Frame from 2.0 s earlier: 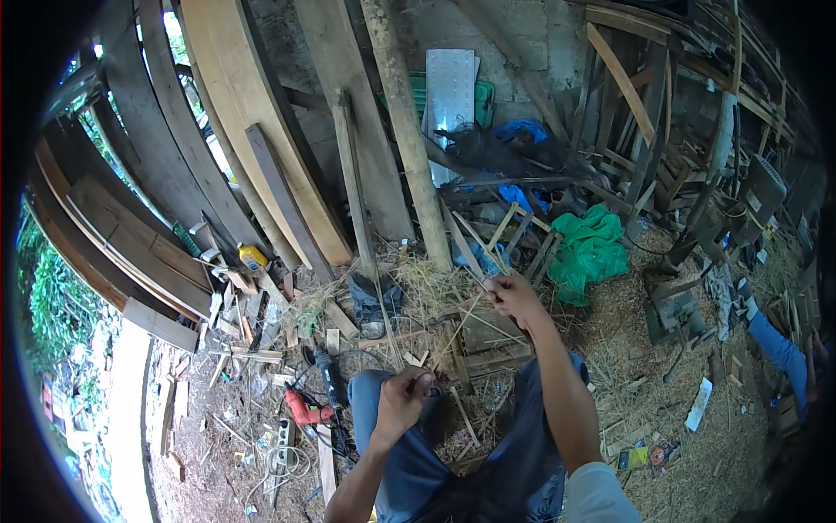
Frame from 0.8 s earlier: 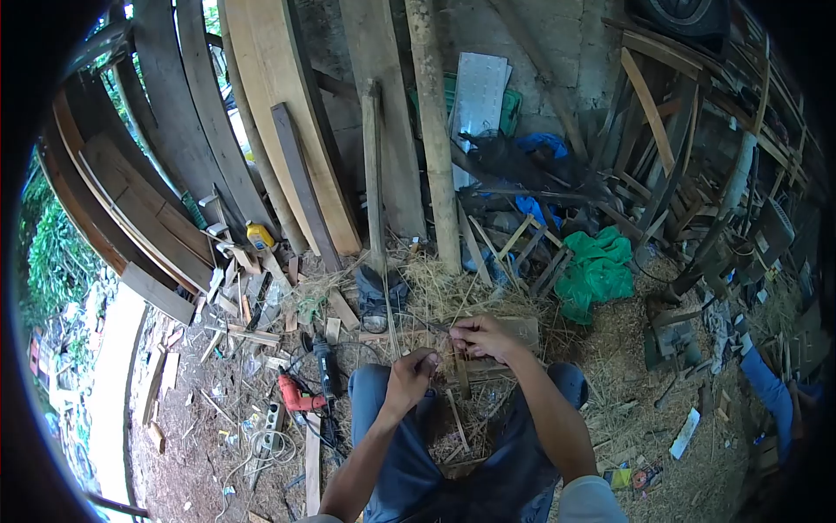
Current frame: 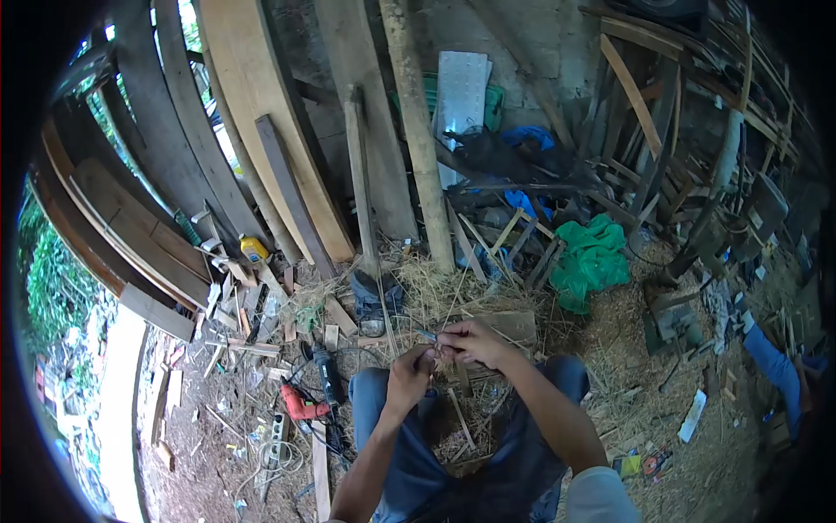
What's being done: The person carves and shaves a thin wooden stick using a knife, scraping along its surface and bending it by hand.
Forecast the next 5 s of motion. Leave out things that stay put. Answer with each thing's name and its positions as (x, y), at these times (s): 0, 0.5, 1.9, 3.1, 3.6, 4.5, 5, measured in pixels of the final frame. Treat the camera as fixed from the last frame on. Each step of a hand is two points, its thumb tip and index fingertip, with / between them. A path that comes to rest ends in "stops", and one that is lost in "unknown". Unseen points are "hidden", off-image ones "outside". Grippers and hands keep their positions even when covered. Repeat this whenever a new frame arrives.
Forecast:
knife with dark handle: (441, 340) (485, 293) (436, 338) (465, 303) (455, 320) (455, 315) (448, 322)
left hand: (430, 353)/(435, 356) (433, 371)/(437, 376) (430, 350)/(431, 348) (445, 355)/(445, 354) (436, 358)/(437, 354) (435, 330)/(436, 332) (438, 332)/(440, 329)
right hand: (441, 337)/(438, 345) (484, 294)/(478, 301) (438, 338)/(430, 341) (465, 304)/(462, 314) (459, 317)/(452, 326) (460, 310)/(454, 312) (451, 321)/(447, 325)

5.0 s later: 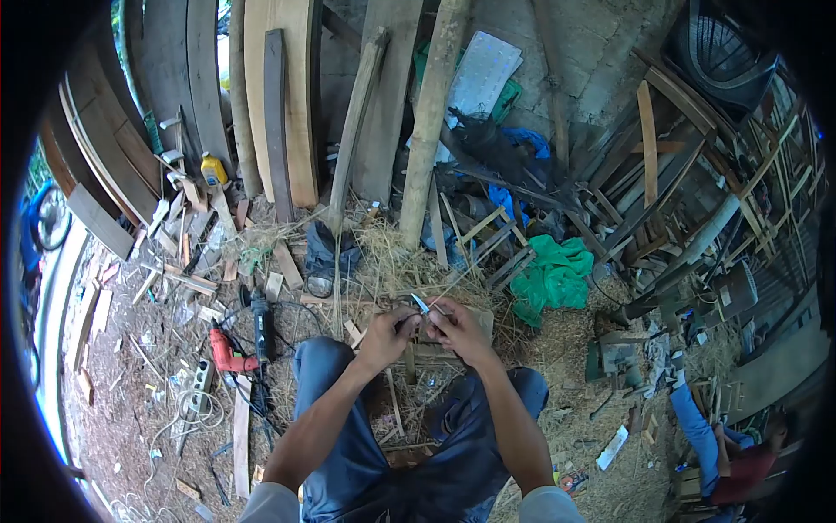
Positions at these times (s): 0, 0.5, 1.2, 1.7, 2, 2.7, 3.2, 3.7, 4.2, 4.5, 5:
knife with dark handle: (428, 311) (440, 307) (538, 275) (463, 281) (476, 277) (466, 279) (458, 288) (471, 308) (448, 344) (461, 344) (449, 322)
thin wooden stick: (426, 311) (435, 313) (430, 314) (436, 295) (443, 299) (443, 294) (409, 241) (446, 281) (462, 281) (457, 282) (454, 284)
left hand: (415, 319)/(416, 315) (418, 327)/(419, 323) (402, 330)/(404, 330) (416, 310)/(417, 311) (417, 316)/(416, 319) (426, 288)/(428, 289) (431, 283)/(431, 280) (429, 266)/(425, 264) (444, 284)/(442, 281) (437, 288)/(437, 283) (440, 295)/(438, 289)
right hand: (433, 311)/(426, 313) (444, 307)/(438, 311) (539, 270)/(531, 274) (471, 278)/(461, 281) (475, 278)/(462, 280) (457, 282)/(457, 284) (444, 294)/(444, 289) (466, 312)/(464, 313) (451, 347)/(453, 351) (463, 346)/(468, 351) (446, 323)/(451, 326)

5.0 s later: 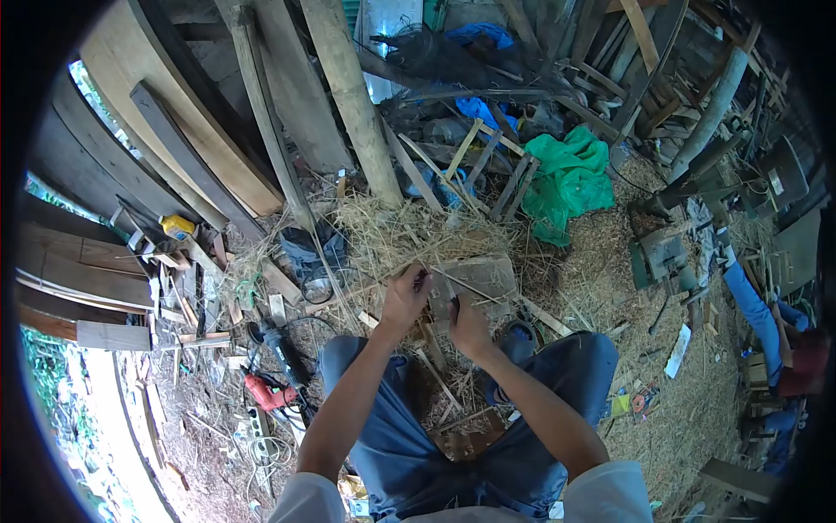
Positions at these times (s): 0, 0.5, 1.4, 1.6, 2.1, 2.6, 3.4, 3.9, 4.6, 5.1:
knife with dark handle: (455, 301) (442, 311) (449, 313) (450, 319) (436, 313) (450, 316) stops
left hand: (429, 278)/(424, 271) (416, 281)/(413, 274) (423, 289)/(420, 282) (423, 290)/(421, 282) (419, 290)/(417, 287) (421, 291)/(418, 290) (421, 293)/(414, 288) (429, 294)/(419, 293) (424, 291)/(416, 293) (422, 291)/(415, 292)
right hand: (451, 306)/(459, 304) (444, 330)/(452, 315) (448, 336)/(455, 327) (456, 347)/(451, 325) (443, 330)/(448, 321) (462, 343)/(465, 320) (451, 339)/(453, 320) (452, 334)/(453, 324) (445, 335)/(453, 326) (446, 337)/(454, 315)

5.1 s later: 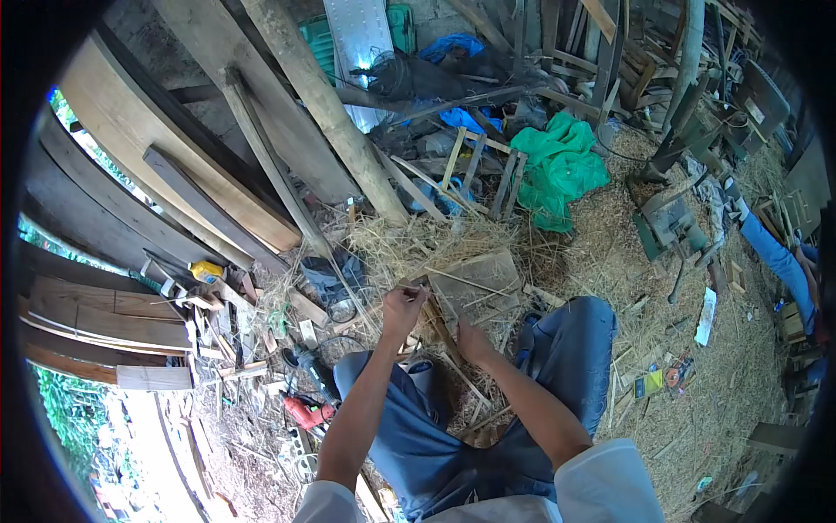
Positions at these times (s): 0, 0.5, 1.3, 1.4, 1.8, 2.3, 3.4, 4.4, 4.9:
knife with dark handle: (453, 314) (460, 316) (443, 288) (430, 284) (326, 327) (360, 365) (512, 255) (403, 400) (443, 357)
thin wooden stick: (436, 272) (440, 272) (343, 309) (326, 334) (329, 390) (365, 362) (391, 380) (426, 361) (406, 377)
left hand: (423, 290)/(417, 293) (427, 291)/(422, 293) (313, 303)/(309, 298) (299, 319)/(297, 308) (320, 380)/(329, 363) (363, 423)/(376, 417) (380, 428)/(387, 426) (404, 418)/(414, 421) (398, 426)/(406, 427)
right hand: (456, 332)/(461, 311) (465, 336)/(469, 320) (441, 308)/(447, 311) (431, 299)/(430, 307) (326, 338)/(328, 312) (373, 374)/(370, 373) (522, 264)/(510, 267) (415, 403)/(414, 402) (451, 369)/(446, 370)

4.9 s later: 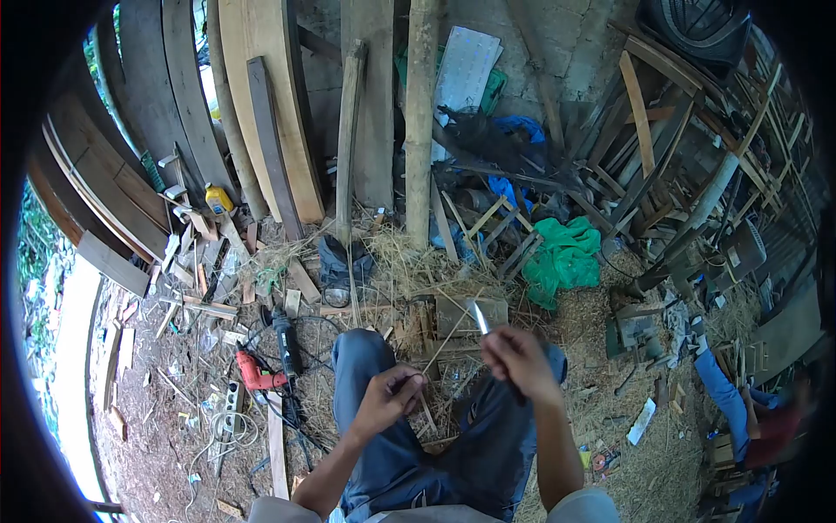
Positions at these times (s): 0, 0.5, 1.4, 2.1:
knife with dark handle: (486, 329) (441, 365) (546, 315) (450, 405)
thin wooden stick: (445, 340) (471, 343) (434, 373) (476, 376)
left hand: (422, 380)/(424, 384) (432, 388)/(435, 389) (397, 416)/(403, 421) (438, 418)/(440, 413)
right hand: (491, 339)/(482, 341) (452, 368)/(442, 371) (551, 317)/(536, 324) (455, 407)/(447, 410)

